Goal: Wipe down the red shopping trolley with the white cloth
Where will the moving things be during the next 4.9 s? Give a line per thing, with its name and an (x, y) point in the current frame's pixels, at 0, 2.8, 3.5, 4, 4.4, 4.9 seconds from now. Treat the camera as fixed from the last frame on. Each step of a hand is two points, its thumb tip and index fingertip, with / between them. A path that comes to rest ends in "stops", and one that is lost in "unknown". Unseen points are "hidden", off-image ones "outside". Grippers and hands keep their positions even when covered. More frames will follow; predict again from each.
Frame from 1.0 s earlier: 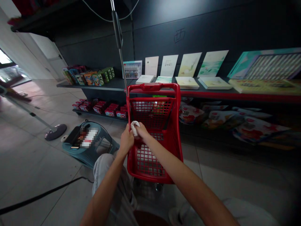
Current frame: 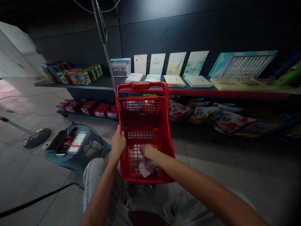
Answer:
white cloth: (147, 166) (147, 135) (145, 144) (144, 154) (142, 145) (142, 142)
left hand: (123, 131)/(121, 124) (126, 133)/(125, 124) (126, 132)/(125, 124) (122, 133)/(121, 125) (106, 154)/(103, 146) (81, 150)/(63, 149)
right hand: (132, 150)/(134, 147) (146, 137)/(147, 134) unknown

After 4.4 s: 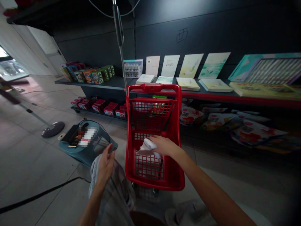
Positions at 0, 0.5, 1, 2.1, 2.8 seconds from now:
left hand: (112, 151)/(110, 143) (89, 145)/(75, 142) (91, 140)/(78, 138) (71, 139)/(66, 135) (80, 143)/(74, 138)

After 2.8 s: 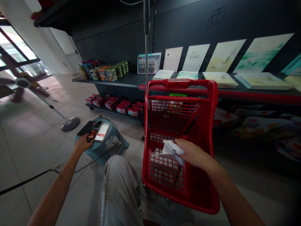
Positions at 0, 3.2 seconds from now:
red shopping trolley: (180, 141) (177, 134)
white cloth: (173, 150) (150, 162)
left hand: (94, 140)/(89, 135) (148, 137)/(148, 120)
right hand: (179, 152)/(173, 148) (152, 172)/(150, 167)

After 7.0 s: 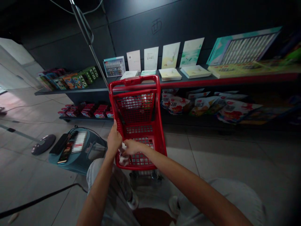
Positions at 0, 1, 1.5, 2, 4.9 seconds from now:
white cloth: (124, 155) (128, 149) (130, 147) (129, 131) hidden
left hand: (118, 132)/(115, 119) (120, 134)/(117, 120) (123, 138)/(119, 124) (122, 145)/(122, 133) (117, 141)/(118, 129)

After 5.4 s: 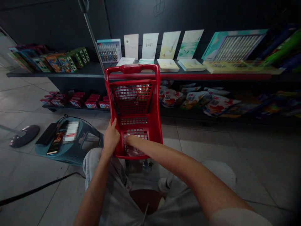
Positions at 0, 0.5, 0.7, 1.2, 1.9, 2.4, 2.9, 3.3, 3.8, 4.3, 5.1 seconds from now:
red shopping trolley: (135, 113) (132, 113) (131, 113) (127, 115) (130, 117) (141, 116) (151, 116) (156, 115) (159, 116) (159, 117) (155, 115)
white cloth: hidden hidden (125, 145) (125, 146) (126, 153) (129, 146) (147, 127) (140, 129) (124, 130) (148, 130) hidden
left hand: (115, 130)/(116, 118) (111, 127)/(114, 118) (108, 125)/(112, 118) (118, 148)/(120, 143) (113, 152)/(115, 158) (113, 142)/(113, 148) (112, 134)/(116, 135) (137, 140)/(133, 142) (134, 140)/(128, 137) (131, 138)/(125, 139) (131, 138)/(125, 139)

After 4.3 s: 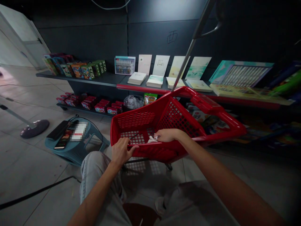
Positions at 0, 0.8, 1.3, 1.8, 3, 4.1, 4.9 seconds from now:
red shopping trolley: (164, 129) (161, 127) (161, 127) (159, 127) (161, 127) (160, 123) (158, 122)
white cloth: (152, 139) hidden hidden hidden (134, 139) (149, 140) (140, 140)
left hand: (135, 145)/(129, 145) (135, 145)/(129, 145) (136, 145)/(130, 145) (135, 144)/(129, 144) (133, 143)/(127, 144) (137, 141)/(133, 143) (136, 138)/(135, 139)
right hand: (158, 140)/(157, 144) (164, 142)/(161, 144) (128, 144)/(125, 145) unknown

